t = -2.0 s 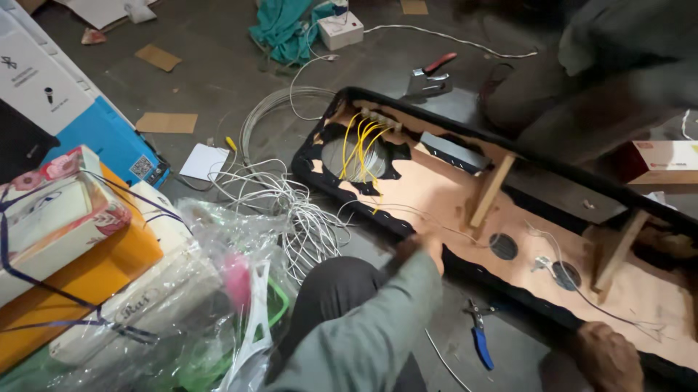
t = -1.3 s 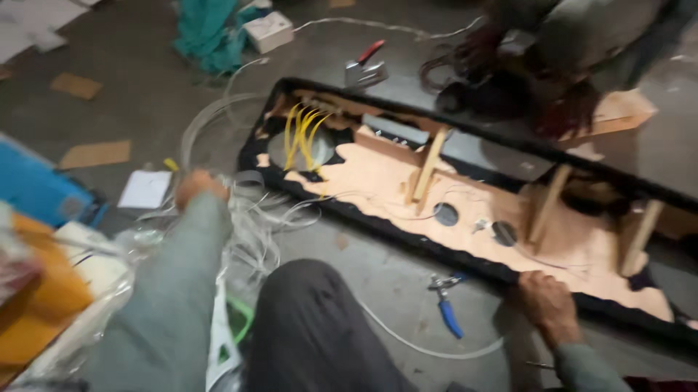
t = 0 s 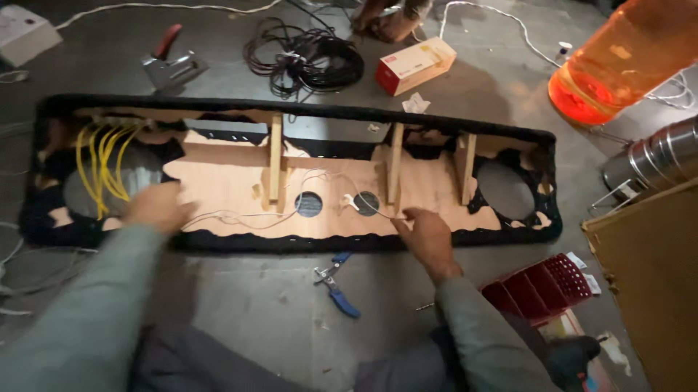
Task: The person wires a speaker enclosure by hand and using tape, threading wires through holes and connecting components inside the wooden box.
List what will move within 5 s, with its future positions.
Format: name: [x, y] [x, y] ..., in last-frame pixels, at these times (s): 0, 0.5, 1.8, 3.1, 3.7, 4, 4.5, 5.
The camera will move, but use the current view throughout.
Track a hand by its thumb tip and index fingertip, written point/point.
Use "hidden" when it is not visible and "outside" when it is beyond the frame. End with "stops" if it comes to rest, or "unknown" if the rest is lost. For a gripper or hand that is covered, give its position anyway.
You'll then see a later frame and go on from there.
black-edged wooden speaker enclosure: [292, 176] [300, 182] [328, 182] stops
roll of blue tape: hidden hidden hidden [632, 256] [415, 204] [396, 199] [397, 200] [381, 225]
left hand: [196, 206]/[178, 190] [283, 195]/[269, 180] [294, 207]/[284, 193] [384, 259]/[382, 224] [377, 260]/[367, 252] [392, 210]/[390, 202] [394, 188]/[388, 198] [384, 208]/[373, 212]
right hand: [393, 221]/[406, 212] [382, 201]/[400, 181] [488, 328]/[496, 313] [611, 268]/[613, 268] [415, 220]/[414, 207] [399, 223]/[398, 207] [414, 207]/[409, 187] [394, 228]/[391, 222]

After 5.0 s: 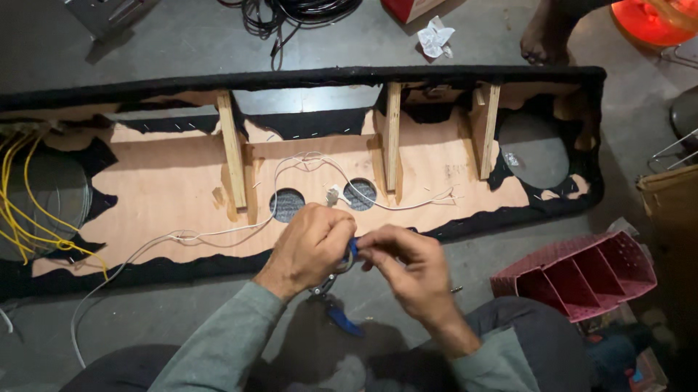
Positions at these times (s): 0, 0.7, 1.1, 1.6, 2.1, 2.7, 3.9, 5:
roll of blue tape: [347, 254] [352, 232] [376, 225] [330, 237] [317, 246] [314, 249] [320, 240] hidden
strip of blue tape: hidden hidden hidden [366, 235] [337, 257] [334, 278] [334, 265] [359, 247]
left hand: [349, 235]/[336, 238] [343, 197]/[337, 205] [374, 243]/[371, 224] [341, 251]/[334, 242] [332, 261]/[316, 246] [324, 268]/[311, 254] [324, 264]/[316, 256] [179, 202]/[176, 195]
right hand: [367, 256]/[363, 246] [369, 241]/[373, 238] [391, 224]/[395, 223] [395, 232]/[386, 227] [348, 258]/[340, 225] [332, 270]/[322, 251] [335, 264]/[339, 253] [366, 255]/[398, 198]

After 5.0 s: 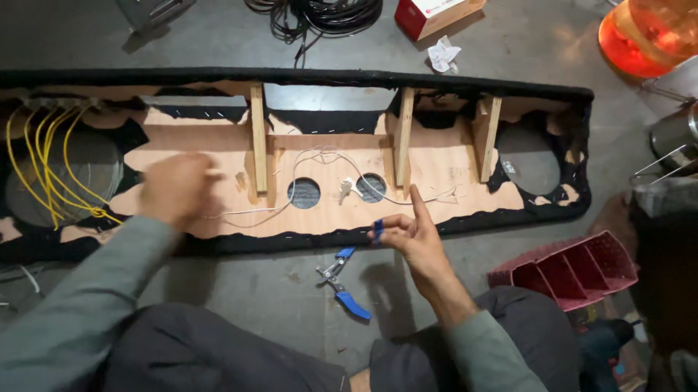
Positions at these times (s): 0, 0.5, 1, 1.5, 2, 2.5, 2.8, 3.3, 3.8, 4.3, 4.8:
black-edged wooden speaker enclosure: [300, 161] [299, 156] [316, 178] [311, 173] stops
strip of blue tape: [377, 231] [371, 229] [373, 196] [367, 191] [342, 160] [342, 159] [339, 160] [334, 156] [336, 155] [337, 157] [349, 154]
thin white speaker wire: [323, 152] [323, 152] [323, 152] [340, 149] [337, 154] [336, 146] [336, 148] [332, 147] [332, 143] [334, 145] [340, 138]
left hand: [216, 182]/[213, 176] [279, 136]/[254, 120] [296, 156]/[265, 136] [333, 148]/[340, 146] [333, 160]/[336, 158] [331, 154]/[331, 153] [329, 160]/[333, 156] [331, 154]/[334, 158] [333, 152]/[333, 150] [334, 153]/[334, 149] [343, 157]/[332, 151]
right hand: [384, 238]/[414, 189] [371, 232]/[388, 192] [376, 200]/[389, 165] [372, 187]/[386, 155] [347, 168]/[366, 139] [347, 160]/[372, 130] [344, 156]/[373, 129] [340, 155]/[367, 121] [342, 155]/[360, 117] [343, 157]/[360, 120] [354, 160]/[380, 110]

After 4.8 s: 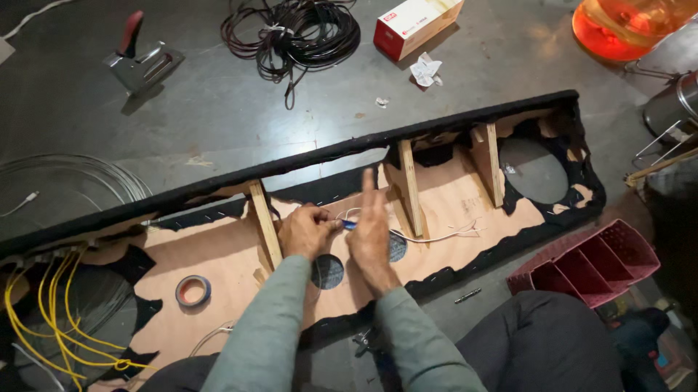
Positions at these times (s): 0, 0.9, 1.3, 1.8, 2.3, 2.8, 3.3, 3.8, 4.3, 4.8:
strip of blue tape: [348, 224] [342, 217] [331, 220] [334, 220] [336, 222] [346, 220] [350, 219] [343, 215] [335, 216] hidden
left hand: [341, 224]/[328, 218] [330, 223]/[326, 219] [330, 221]/[328, 206] [330, 221]/[317, 222] [333, 213]/[329, 220] [333, 217]/[328, 214] [339, 219]/[330, 217] [334, 217]/[328, 216] [329, 219]/[329, 199] [332, 218]/[323, 219]
right hand: [354, 227]/[371, 172] [336, 224]/[330, 222] [335, 221]/[330, 224] [336, 220]/[333, 219] [339, 226]/[338, 218] [341, 219]/[335, 225] [345, 219]/[338, 226] [339, 222]/[340, 216] [336, 219]/[332, 221] [337, 218]/[334, 216]

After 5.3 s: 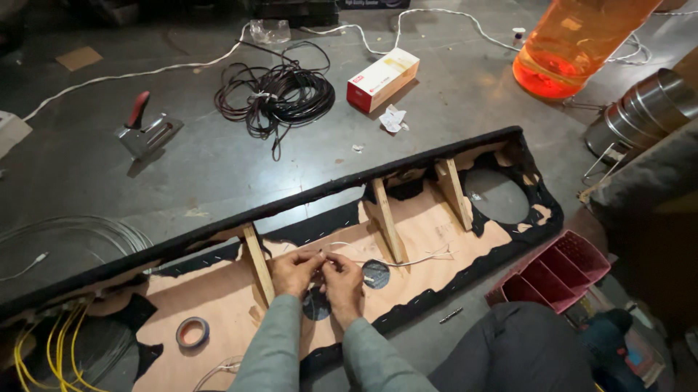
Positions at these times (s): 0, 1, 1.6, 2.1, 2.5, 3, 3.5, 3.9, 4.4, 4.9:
strip of blue tape: hidden [329, 252] [321, 250] [315, 249] hidden hidden hidden [326, 251] [323, 248] [321, 245]
left hand: [320, 256]/[316, 257] [325, 253]/[316, 253] [317, 254]/[316, 250] [316, 253]/[313, 241] [324, 254]/[315, 252] [318, 251]/[314, 250] [328, 257]/[322, 256] [321, 257]/[316, 252] [326, 250]/[321, 249] [316, 248]/[315, 244]
right hand: [324, 261]/[322, 254] [332, 253]/[323, 262] [324, 252]/[323, 250] [323, 252]/[319, 253] [328, 251]/[325, 254] [324, 258]/[323, 254] [331, 258]/[330, 252] [330, 253]/[325, 257] [333, 247]/[328, 252] [324, 250]/[321, 245]

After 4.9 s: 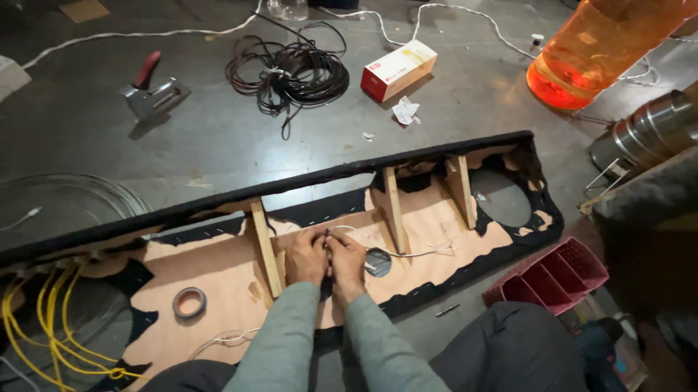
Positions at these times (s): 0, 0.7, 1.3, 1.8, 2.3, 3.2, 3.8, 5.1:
left hand: [322, 235]/[321, 231] [323, 238]/[303, 222] [327, 240]/[318, 237] [326, 240]/[319, 237] [320, 238]/[311, 236] [316, 240]/[311, 233] [323, 238]/[308, 230] [328, 233]/[324, 229]
right hand: [329, 238]/[326, 234] [327, 235]/[327, 234] [331, 238]/[330, 232] [331, 239]/[330, 236] [325, 236]/[327, 244] [326, 231]/[322, 236] [323, 229]/[328, 229] [568, 221]/[596, 195]

